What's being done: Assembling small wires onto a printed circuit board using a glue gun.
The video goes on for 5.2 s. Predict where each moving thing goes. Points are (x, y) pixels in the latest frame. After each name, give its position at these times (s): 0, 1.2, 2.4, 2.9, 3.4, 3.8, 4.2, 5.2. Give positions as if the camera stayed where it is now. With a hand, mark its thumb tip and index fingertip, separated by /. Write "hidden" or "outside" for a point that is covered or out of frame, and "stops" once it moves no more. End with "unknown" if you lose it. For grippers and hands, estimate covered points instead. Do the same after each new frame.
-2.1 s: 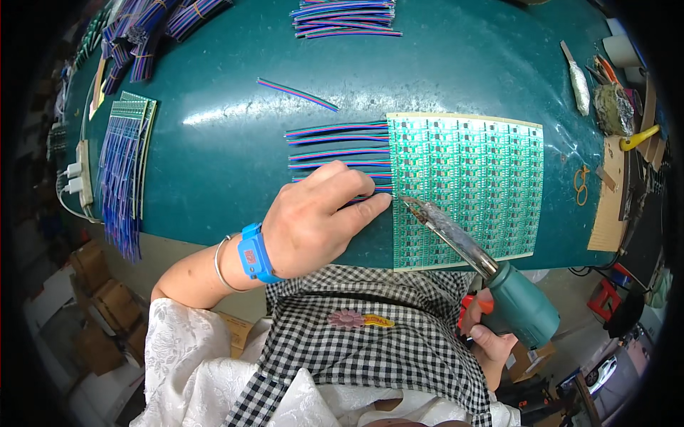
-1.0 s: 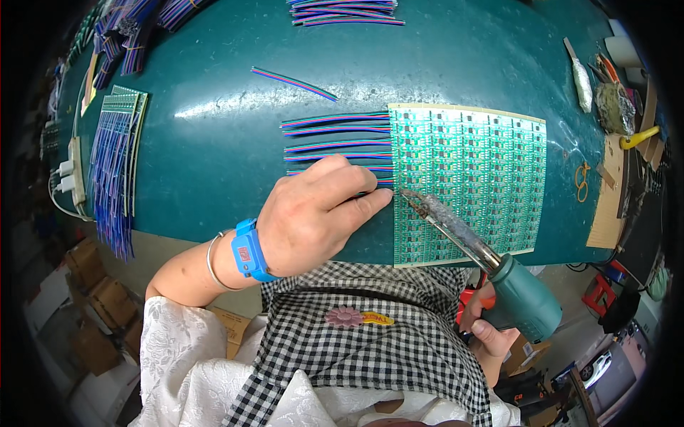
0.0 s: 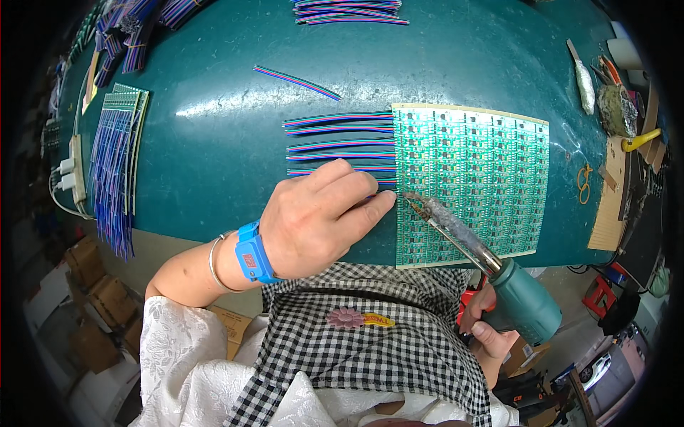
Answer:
green soldering gun: (502, 274) (500, 274) (513, 268) (502, 270) (501, 267) (526, 266) (643, 283) (589, 279)
short multicolored ribbon wire: (298, 81) (298, 81) (298, 81) (298, 81) (298, 81) (298, 81) (298, 81) (313, 108)
left hand: (355, 212)/(388, 197) (352, 214)/(387, 196) (354, 221)/(386, 193) (354, 220)/(386, 192) (353, 221)/(385, 192) (353, 218)/(385, 191) (358, 206)/(394, 192) (337, 120)/(334, 106)
right hand: (472, 328)/(481, 295) (470, 328)/(482, 290) (478, 322)/(490, 282) (466, 324)/(483, 286) (471, 324)/(484, 278) (488, 324)/(501, 272) (612, 303)/(629, 258) (532, 330)/(566, 280)

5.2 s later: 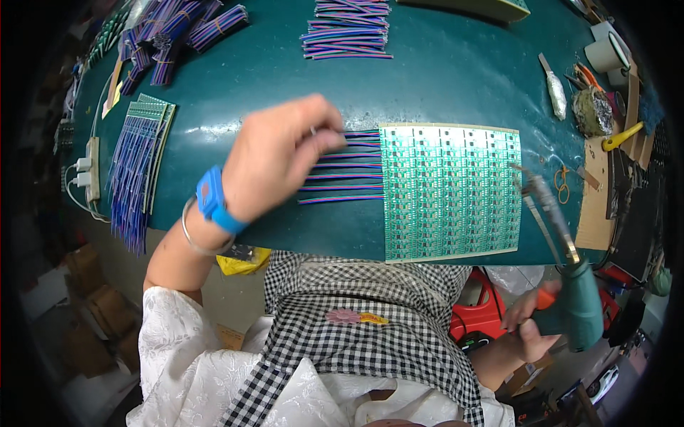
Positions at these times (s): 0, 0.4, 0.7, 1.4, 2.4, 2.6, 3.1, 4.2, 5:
green soldering gun: (575, 272) (491, 284) (481, 283) (497, 274) (486, 281) (481, 280) (484, 283) (520, 269) (535, 259)
short multicolored ribbon wire: (314, 131) (343, 210) (342, 214) (344, 215) hidden hidden hidden (339, 215) (339, 215)
left hand: (333, 141)/(331, 130) (350, 221)/(375, 209) (349, 227)/(376, 212) (351, 231)/(376, 213) (345, 236)/(374, 214) (345, 236)/(375, 214) (344, 239)/(375, 213) (335, 242)/(358, 215) (370, 69)/(361, 65)
right hand: (523, 325)/(553, 276) (464, 337)/(479, 293) (455, 334)/(469, 294) (468, 332)/(477, 296) (462, 329)/(472, 298) (456, 332)/(467, 297) (458, 333)/(470, 294) (486, 334)/(494, 280) (503, 317)/(511, 270)

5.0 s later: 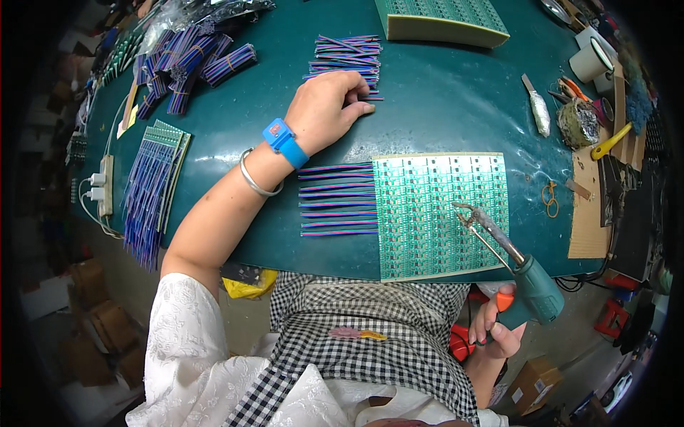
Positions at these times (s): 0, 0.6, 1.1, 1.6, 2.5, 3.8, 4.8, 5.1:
green soldering gun: (525, 269) (515, 281) (482, 298) (473, 293) (474, 298) (485, 294) (491, 292) (470, 299)
short multicolored ribbon wire: (353, 99) (346, 208) (345, 246) (348, 245) hidden hidden hidden hidden
left hand: (366, 105)/(359, 101) (363, 210)/(373, 202) (350, 253)/(375, 241) (352, 254)/(375, 240) (353, 258)/(373, 241) (348, 264)/(371, 241) unknown
right hand: (497, 326)/(503, 282) (487, 336)/(495, 291) (459, 350)/(469, 309) (450, 341)/(463, 316) (451, 345)/(464, 318) (459, 347)/(469, 313) (464, 348)/(473, 307) (451, 345)/(462, 313)

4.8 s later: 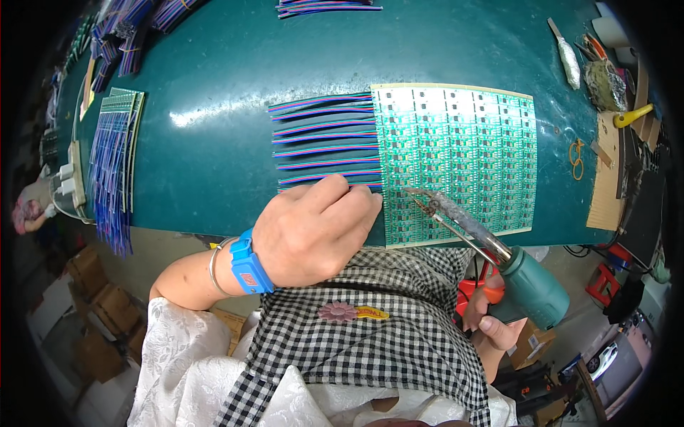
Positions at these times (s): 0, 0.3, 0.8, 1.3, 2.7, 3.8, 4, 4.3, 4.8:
green soldering gun: (511, 260) (486, 265) (508, 256) (532, 242) (493, 271) (489, 269) (495, 270) (496, 272) (489, 272)
short multicolored ribbon wire: hidden hidden hidden (335, 9) (341, 211) (342, 212) (343, 212) (343, 211) hidden
right hand: (479, 325)/(490, 276) (463, 318)/(475, 281) (479, 320)/(487, 271) (500, 309)/(510, 255) (466, 330)/(479, 287) (466, 323)/(476, 287) (468, 326)/(480, 287) (471, 326)/(480, 288) (465, 324)/(478, 294)

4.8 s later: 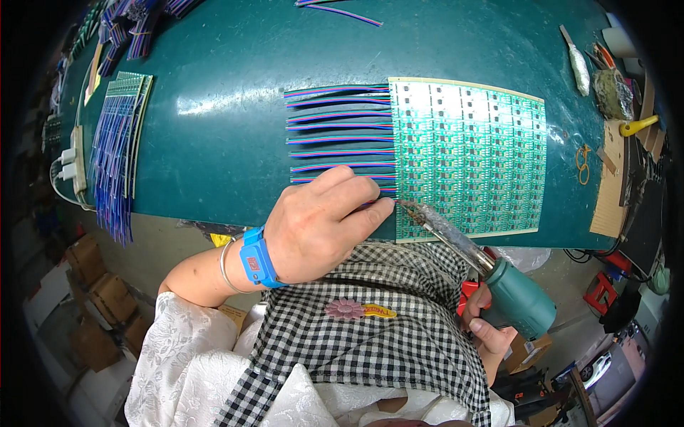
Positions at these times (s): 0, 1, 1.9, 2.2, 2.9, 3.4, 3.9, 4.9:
green soldering gun: (494, 272) (515, 268) (653, 205) (648, 237) (509, 279) (494, 280) (491, 278) (500, 281)
short multicolored ribbon wire: (345, 13) (345, 13) (345, 13) (342, 22) (346, 212) (350, 214) stops
left hand: (359, 220)/(386, 205) (354, 222)/(384, 202) (322, 95)/(324, 89) (353, 24)/(347, 16) (352, 226)/(389, 214) (355, 224)/(393, 211) (365, 225)/(392, 213) (362, 224)/(392, 213)
right hand: (469, 323)/(482, 294) (482, 329)/(496, 280) (626, 207)/(634, 189) (610, 251)/(630, 228) (479, 334)/(497, 287) (466, 332)/(479, 293) (466, 331)/(480, 291) (473, 335)/(484, 293)

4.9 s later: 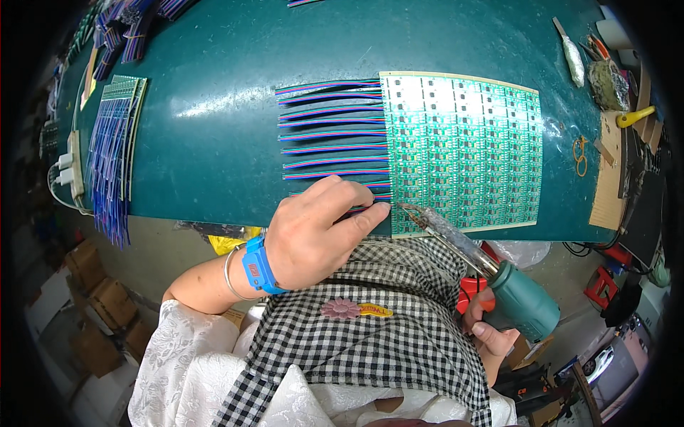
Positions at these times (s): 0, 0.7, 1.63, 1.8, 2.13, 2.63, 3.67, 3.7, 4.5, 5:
green soldering gun: (498, 275) (491, 275) (499, 277) (503, 275) (494, 280) (491, 278) (535, 252) (536, 252) (512, 276) (492, 281)
short multicolored ribbon wire: hidden hidden hidden hidden hidden hidden outside outside (348, 219) (345, 220)
left hand: (356, 220)/(386, 208) (359, 224)/(382, 209) (354, 231)/(382, 209) (354, 233)/(382, 209) (351, 237)/(380, 211) (351, 239)/(381, 211) outside outside (355, 229)/(391, 222) (354, 228)/(382, 218)
right hand: (472, 331)/(482, 288) (465, 326)/(481, 285) (470, 327)/(481, 292) (475, 330)/(485, 288) (470, 331)/(482, 289) (468, 327)/(477, 302) (502, 313)/(514, 263) (502, 313)/(514, 264) (484, 332)/(496, 284) (467, 333)/(479, 292)

